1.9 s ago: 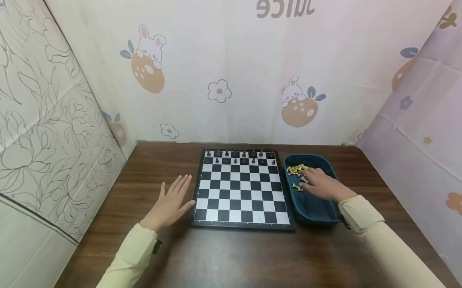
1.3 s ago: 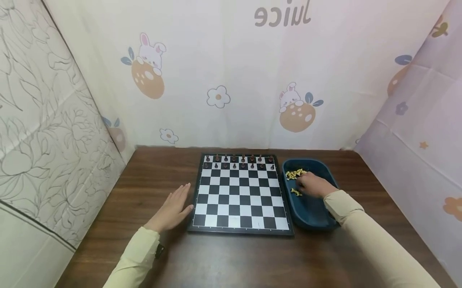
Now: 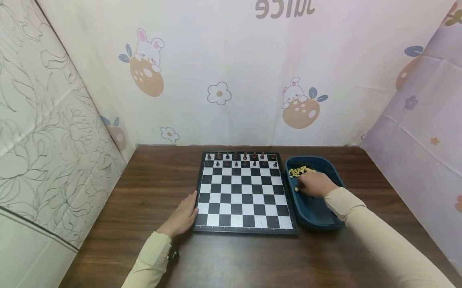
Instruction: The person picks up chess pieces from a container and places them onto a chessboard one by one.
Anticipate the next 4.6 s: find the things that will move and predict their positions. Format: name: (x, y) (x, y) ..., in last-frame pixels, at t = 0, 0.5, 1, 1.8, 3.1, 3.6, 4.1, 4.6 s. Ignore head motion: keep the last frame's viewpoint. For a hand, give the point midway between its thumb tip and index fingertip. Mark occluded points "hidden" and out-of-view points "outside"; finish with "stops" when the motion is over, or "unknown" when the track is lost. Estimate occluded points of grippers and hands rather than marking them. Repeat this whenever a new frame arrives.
gold chess bishop: (298, 189) (304, 187) (303, 188) (291, 190) (263, 217) (261, 221) stops
right hand: (308, 190) (312, 188) (312, 189) (300, 191) (269, 216) (268, 222) (266, 222) (276, 210)

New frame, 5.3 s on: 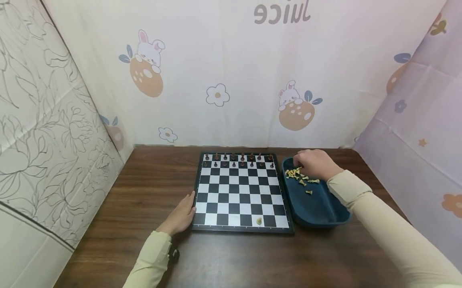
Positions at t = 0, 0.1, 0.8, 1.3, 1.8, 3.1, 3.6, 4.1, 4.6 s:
gold chess rook: hidden hidden hidden hidden hidden (298, 180) (287, 192) (284, 208) (283, 216)
right hand: (307, 169) (309, 168) (313, 172) (313, 174) (316, 174) (307, 181) (296, 194) (292, 209) (290, 219)

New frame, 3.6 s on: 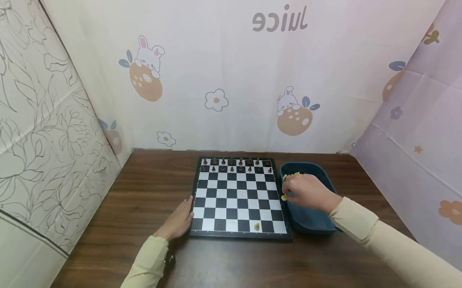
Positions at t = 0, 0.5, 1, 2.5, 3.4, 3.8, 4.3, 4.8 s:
gold chess rook: (284, 197) (282, 212) (281, 220) (281, 227) stops
right hand: (293, 199) (289, 214) (287, 224) (288, 224) (312, 187) (316, 184) (312, 188) (310, 188)

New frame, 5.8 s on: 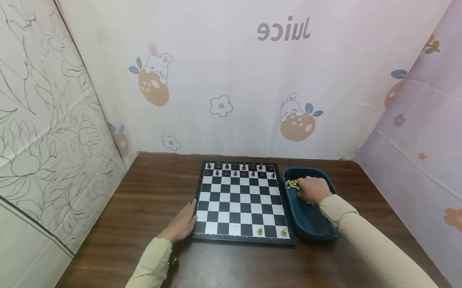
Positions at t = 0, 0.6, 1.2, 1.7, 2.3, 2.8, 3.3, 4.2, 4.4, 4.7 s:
gold chess rook: hidden (300, 189) (297, 187) (274, 192) (246, 202) (223, 209) (205, 221) (200, 225) stops
right hand: (309, 192) (310, 189) (305, 185) (282, 192) (254, 201) (230, 209) (210, 218) (214, 213) (227, 204) (255, 191)

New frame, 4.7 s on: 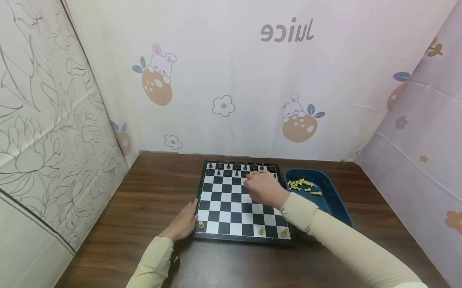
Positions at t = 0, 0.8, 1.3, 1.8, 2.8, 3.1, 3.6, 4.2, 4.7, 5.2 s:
gold chess bishop: hidden hidden hidden hidden hidden (299, 183) (282, 187) (250, 201) (227, 222) (224, 230)
right hand: (257, 191) (313, 185) (311, 181) (312, 182) (313, 183) (308, 182) (289, 186) (256, 201) (232, 222) (228, 229)

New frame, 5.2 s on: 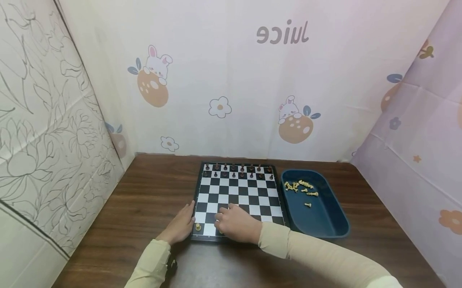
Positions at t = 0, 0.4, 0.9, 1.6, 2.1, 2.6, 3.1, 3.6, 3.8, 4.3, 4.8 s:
right hand: (225, 230) (239, 218) (273, 188) (307, 175) (311, 179) (310, 182) stops

